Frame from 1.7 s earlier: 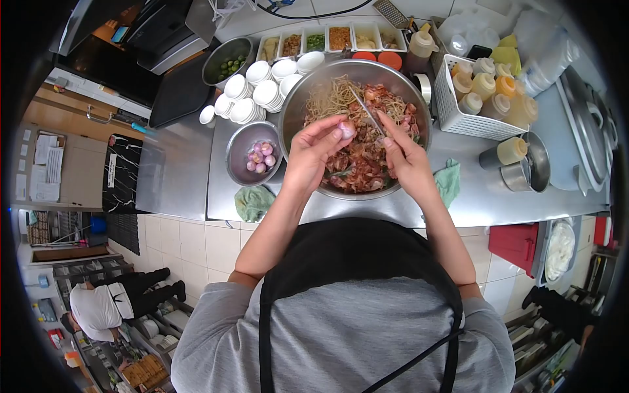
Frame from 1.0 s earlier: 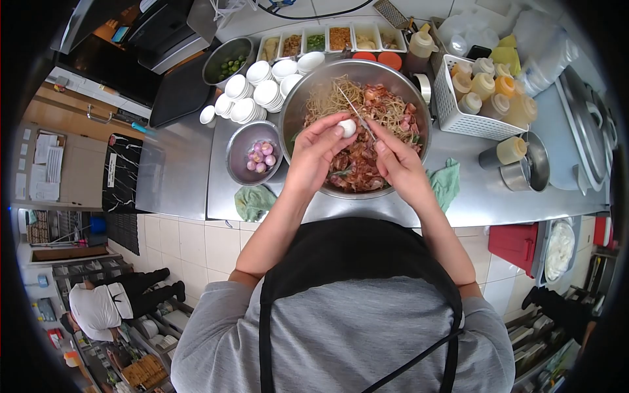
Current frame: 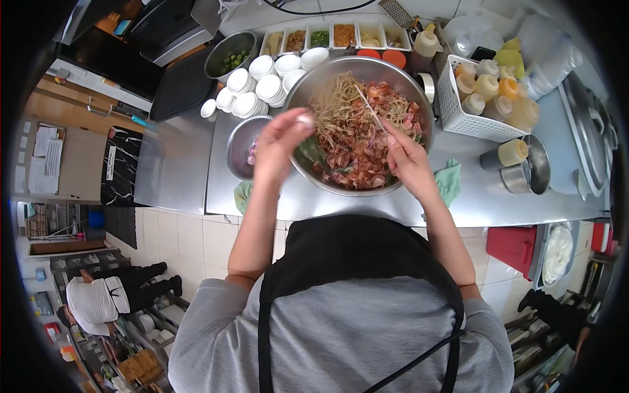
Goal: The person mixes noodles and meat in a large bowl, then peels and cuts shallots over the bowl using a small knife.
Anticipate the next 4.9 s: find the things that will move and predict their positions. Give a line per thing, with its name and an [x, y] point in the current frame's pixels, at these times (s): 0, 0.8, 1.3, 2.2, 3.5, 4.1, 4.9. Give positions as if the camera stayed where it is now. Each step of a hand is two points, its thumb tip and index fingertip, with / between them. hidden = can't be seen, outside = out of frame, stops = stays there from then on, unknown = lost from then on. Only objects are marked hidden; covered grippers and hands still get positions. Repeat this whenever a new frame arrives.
small kitchen knife: [376, 117] [382, 120] [355, 125] [352, 133] [354, 133] [349, 133] [356, 123]
small pale shallot: [305, 121] [250, 140] stops
left hand: [302, 124]/[304, 110] [331, 154]/[326, 144] [341, 143]/[337, 125] [344, 142]/[346, 124] [336, 134]/[339, 114] [347, 142]/[340, 121] [347, 137]/[341, 112]
right hand: [390, 139]/[381, 120] [396, 145]/[390, 125] [372, 154]/[365, 128] [369, 155]/[364, 129] [372, 159]/[365, 129] [362, 156]/[358, 130] [371, 149]/[361, 129]

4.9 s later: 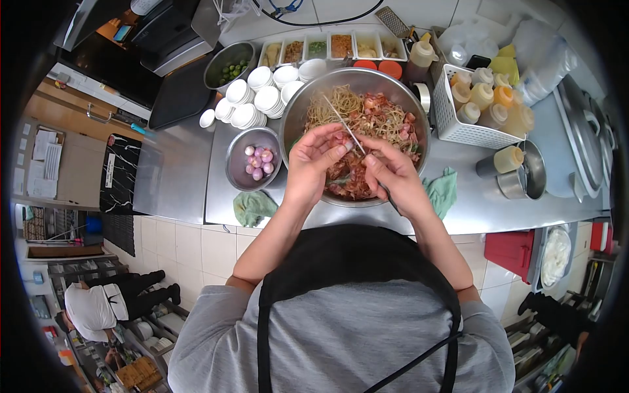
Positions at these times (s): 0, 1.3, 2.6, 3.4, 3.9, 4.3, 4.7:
small kitchen knife: [353, 137] [370, 129] [365, 132] [366, 130] [365, 133] [363, 135] [375, 124]
right hand: [368, 162]/[358, 142] [384, 158]/[373, 136] [382, 160]/[374, 131] [380, 164]/[373, 136] [378, 163]/[370, 136] [376, 162]/[366, 139] [388, 151]/[379, 128]

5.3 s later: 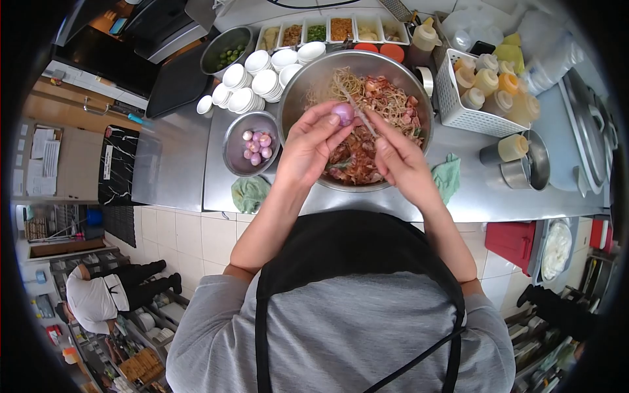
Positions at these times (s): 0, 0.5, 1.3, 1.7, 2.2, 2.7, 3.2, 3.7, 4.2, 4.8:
small kitchen knife: [364, 118] [379, 103] [392, 96] [354, 129] [357, 124] [359, 121] [359, 122] [357, 120] [360, 124] [354, 126]
left hand: [333, 117]/[341, 103] [336, 121]/[343, 106] [336, 121]/[347, 109] [344, 128]/[342, 105] [348, 130]/[334, 102] [350, 134]/[331, 98] [345, 130]/[341, 107] stops
right hand: [380, 141]/[372, 112] [391, 133]/[381, 110] [403, 126]/[397, 102] [374, 150]/[366, 119] [373, 150]/[363, 120] [377, 146]/[366, 116] [378, 145]/[364, 119] [376, 146]/[366, 119] [377, 146]/[367, 116] [374, 151]/[362, 125]

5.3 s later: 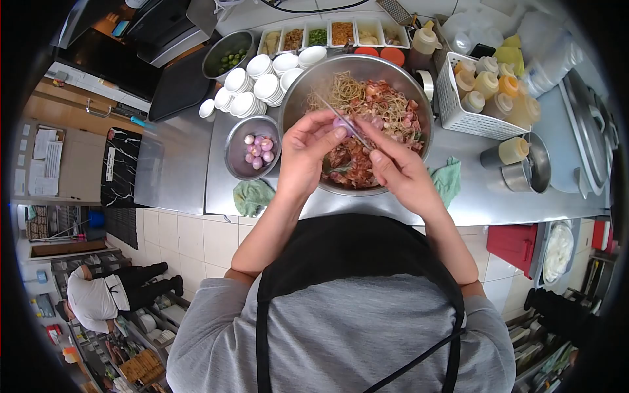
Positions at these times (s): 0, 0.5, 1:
small kitchen knife: [354, 131] [373, 109] [354, 129]
right hand: [375, 151]/[364, 120] [391, 140]/[378, 116] [374, 146]/[360, 125]

